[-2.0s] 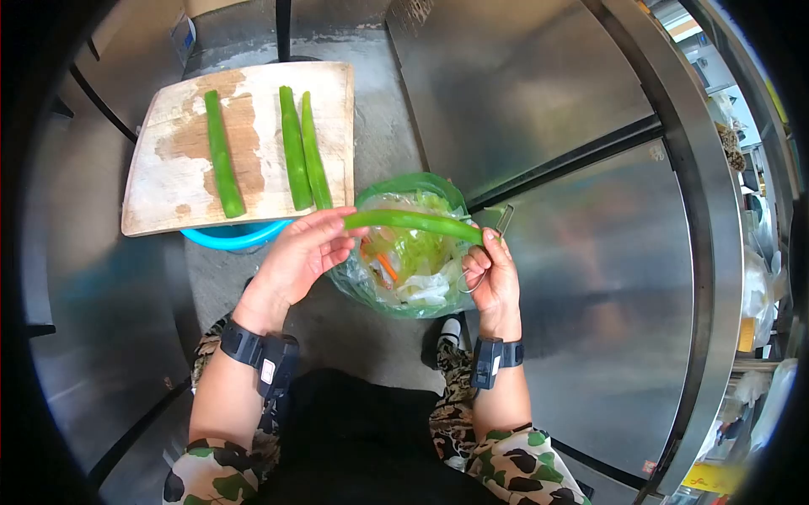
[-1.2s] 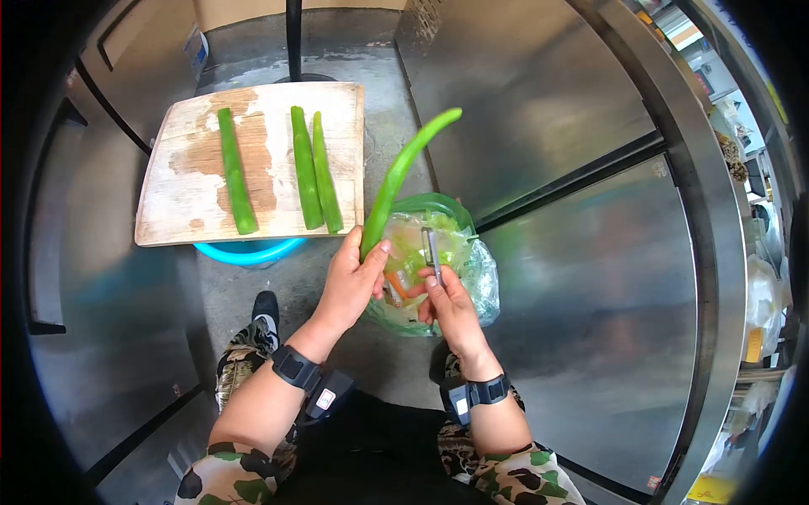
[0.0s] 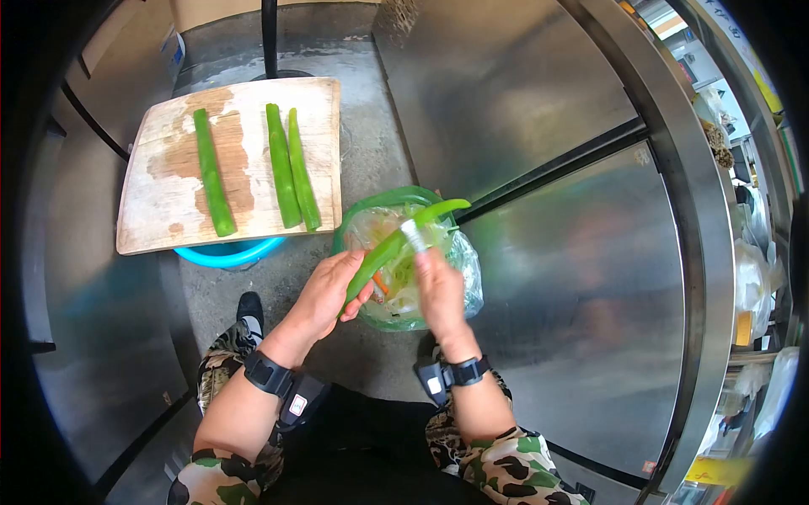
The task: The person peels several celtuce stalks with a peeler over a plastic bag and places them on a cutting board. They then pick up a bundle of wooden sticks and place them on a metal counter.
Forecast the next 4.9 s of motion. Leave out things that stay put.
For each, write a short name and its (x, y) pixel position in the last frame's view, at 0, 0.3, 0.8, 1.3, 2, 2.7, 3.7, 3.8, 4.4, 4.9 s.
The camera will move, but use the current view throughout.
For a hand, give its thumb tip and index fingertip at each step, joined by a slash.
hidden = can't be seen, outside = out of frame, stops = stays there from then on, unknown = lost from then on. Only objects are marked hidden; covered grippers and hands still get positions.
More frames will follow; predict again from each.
slender curved celtuce stalk: (396, 241) (396, 240) (391, 231) (395, 235) (402, 229) (203, 153) (195, 182) stops
tapered celtuce stalk: (301, 172) (301, 172) (301, 172) (301, 172) (301, 172) (301, 172) (297, 159) (291, 158) (374, 190) (403, 260)
metal vegetable peeler: (416, 241) (423, 237) (369, 274) (428, 257) (392, 257) (449, 232) (393, 254) (405, 251) (434, 236) (424, 245)
left hand: (360, 253)/(380, 263) (358, 250)/(376, 262) (349, 247)/(369, 249) (356, 257)/(369, 252) (361, 270)/(364, 250) (200, 193)/(194, 181) (313, 225)/(310, 198) (294, 222)/(293, 193) (346, 226)/(360, 217) (395, 300)/(389, 262)
right hand: (417, 256)/(423, 271) (427, 253)/(430, 265) (380, 284)/(392, 292) (425, 261)/(427, 276) (401, 268)/(411, 276) (450, 244)/(444, 266) (398, 273)/(407, 284) (411, 271)/(416, 282) (437, 249)/(416, 257) (409, 255)/(404, 252)

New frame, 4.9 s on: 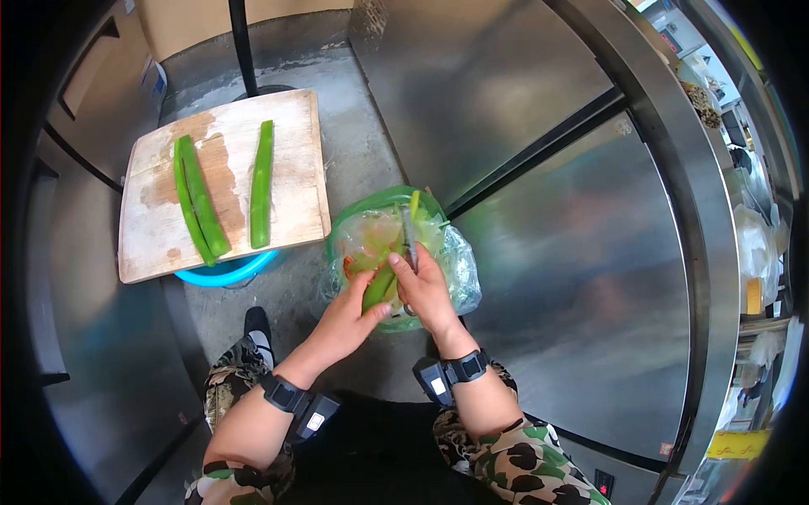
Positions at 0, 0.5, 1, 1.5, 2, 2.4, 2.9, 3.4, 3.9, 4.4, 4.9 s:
tapered celtuce stalk: (391, 261) (364, 278) (356, 283) (361, 294) (356, 281) (349, 284) (356, 292) (354, 285) (350, 282) (356, 293) (370, 299)
metal vegetable peeler: (411, 244) (382, 270) (409, 244) (436, 243) (370, 282) (448, 233) (429, 237) (383, 269) (381, 273) (429, 238) (447, 234)
left hand: (386, 302)/(378, 264) (359, 288)/(370, 275) (358, 292)/(361, 270) (358, 298)/(372, 290) (348, 278)/(361, 284) (336, 282)/(351, 282) (350, 293)/(365, 287) (343, 281)/(362, 275) (342, 276)/(357, 273) (348, 291)/(365, 284) (368, 308)/(377, 290)
right hand: (396, 255)/(392, 253) (390, 282)/(398, 286) (414, 259)/(419, 267) (435, 255)/(437, 263) (379, 294)/(386, 299) (446, 244)/(445, 261) (429, 248)/(431, 261) (390, 281)/(397, 287) (391, 286)/(399, 293) (434, 250)/(437, 272) (448, 245)/(451, 261)

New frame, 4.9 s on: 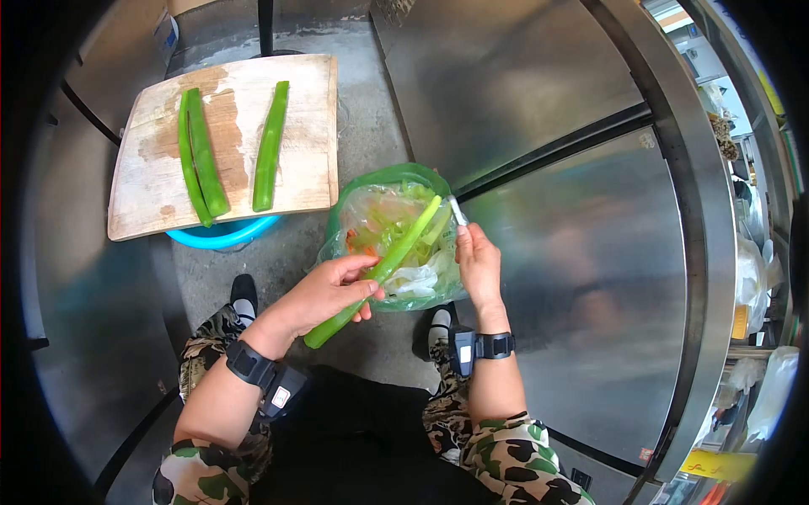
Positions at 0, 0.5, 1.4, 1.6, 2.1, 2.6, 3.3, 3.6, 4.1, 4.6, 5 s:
tapered celtuce stalk: (378, 275) (371, 264) (364, 262) (362, 261) (369, 266) (381, 283) (367, 285) (392, 275) (342, 214) (383, 283) (405, 255)
metal vegetable peeler: (459, 217) (412, 236) (432, 226) (387, 252) (456, 213) (469, 219) (404, 261) (474, 222) (405, 253) (423, 225) (473, 207)
left hand: (376, 284)/(384, 267) (372, 269)/(383, 268) (360, 259)/(372, 244) (357, 252)/(372, 243) (361, 256)/(389, 263) (375, 276)/(396, 283) (368, 267)/(382, 273) (385, 276)/(396, 274) (346, 226)/(343, 204) (384, 261)/(401, 258) (381, 259)/(397, 274)
right hand: (459, 228)/(459, 245) (421, 248)/(423, 258) (438, 240)/(438, 261) (399, 264)/(406, 272) (457, 224)/(440, 236) (436, 235)/(444, 233) (403, 257)/(408, 249) (444, 228)/(432, 224) (385, 271)/(389, 290) (412, 235)/(400, 227) (455, 221)/(454, 213)

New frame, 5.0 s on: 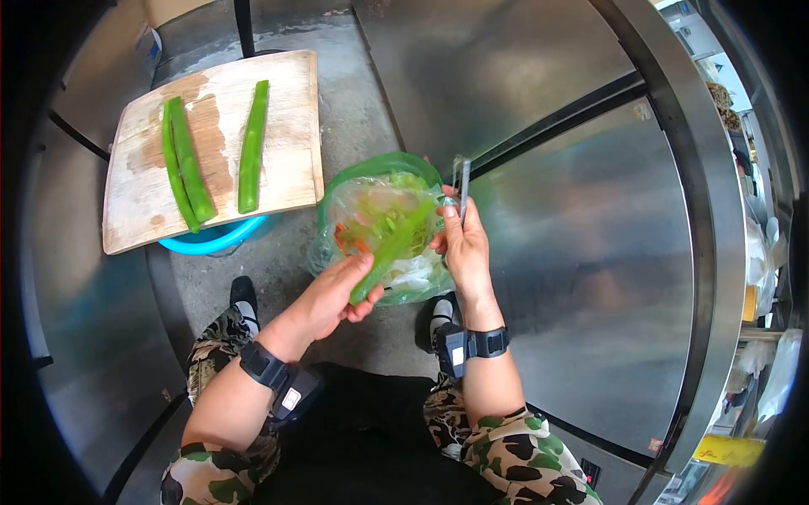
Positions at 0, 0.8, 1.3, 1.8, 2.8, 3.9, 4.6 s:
tapered celtuce stalk: (392, 247) (366, 227) (366, 235) (361, 230) (374, 230) (369, 231) (374, 243)
metal vegetable peeler: (461, 193) (442, 202) (421, 208) (379, 232) (456, 194) (412, 208) (439, 199)
left hand: (366, 253)/(385, 268) (337, 231)/(358, 244) (340, 231)/(355, 254) (334, 224)/(354, 232) (345, 232)/(360, 246) (347, 229)/(361, 236) (351, 237)/(366, 246)
right hand: (443, 208)/(442, 200) (443, 216)/(440, 232) (423, 221)/(422, 235) (388, 246)/(394, 251) (459, 210)/(453, 228) (418, 225)/(421, 235) (442, 212)/(442, 232)

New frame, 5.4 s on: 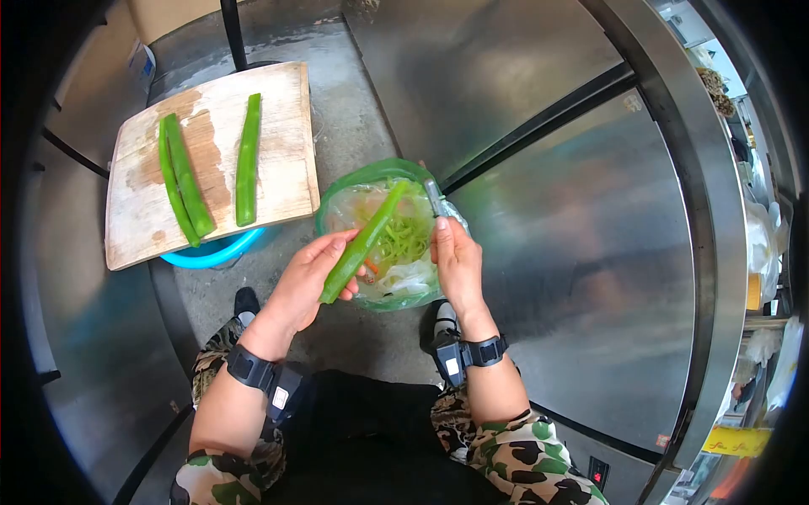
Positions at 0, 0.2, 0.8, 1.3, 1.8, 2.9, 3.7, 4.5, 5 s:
tapered celtuce stalk: (363, 242) (361, 241) (358, 241) (356, 241) (359, 245) (365, 224) (359, 254) (362, 258) (372, 254)
metal vegetable peeler: (436, 205) (368, 254) (372, 246) (406, 218) (451, 197) (448, 218) (386, 231) (431, 204) (417, 216)
left hand: (341, 238)/(360, 234) (338, 235)/(358, 233) (332, 236)/(353, 237) (339, 235)/(358, 234) (338, 238)/(361, 244) (327, 221)/(346, 201) (342, 225)/(374, 254) (356, 244)/(370, 261) (368, 241)/(383, 253)
right hand: (437, 223)/(434, 241) (381, 263)/(390, 269) (381, 260)/(394, 268) (410, 239)/(417, 256) (454, 213)/(448, 238) (410, 239)/(412, 237) (397, 245)/(406, 253) (432, 222)/(434, 238) (424, 232)/(432, 246)

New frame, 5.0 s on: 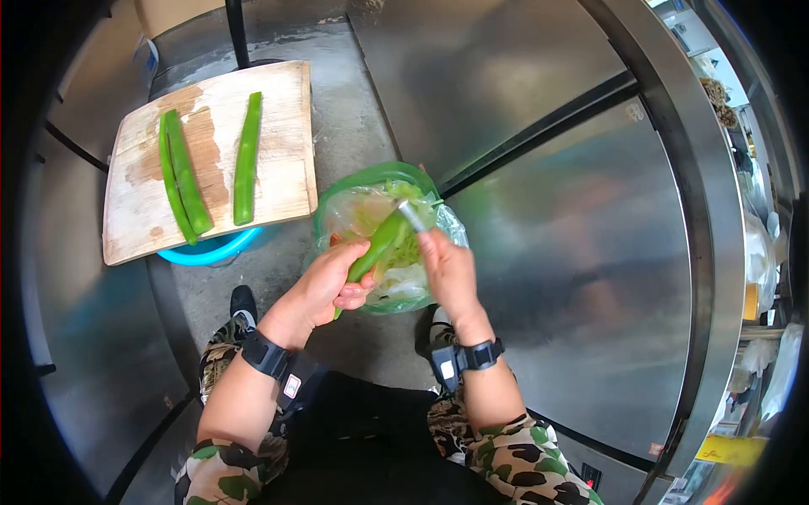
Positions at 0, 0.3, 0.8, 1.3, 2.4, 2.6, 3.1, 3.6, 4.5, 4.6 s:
tapered celtuce stalk: (369, 256) (374, 253) (400, 256) (374, 235) (365, 236) (371, 249) (365, 249) (361, 247) stops
metal vegetable peeler: (415, 220) (431, 211) (460, 205) (390, 232) (379, 239) (441, 202) (426, 210) (409, 214) (398, 230) (392, 231)
left hand: (365, 244)/(380, 256) (367, 244)/(388, 249) (397, 246)/(409, 244) (365, 237)/(376, 227) (357, 239)/(367, 231) (364, 246)/(377, 240) (363, 250)/(377, 243) (356, 238)/(370, 234) (363, 248)/(368, 229) (369, 253)/(371, 224)
right hand: (421, 236)/(429, 250) (436, 227)/(426, 242) (431, 225)/(435, 213) (400, 248)/(410, 255) (392, 251)/(402, 261) (443, 219)/(441, 234) (430, 226)/(432, 242) (417, 232)/(421, 245) (408, 245)/(417, 257) (405, 246)/(415, 255)

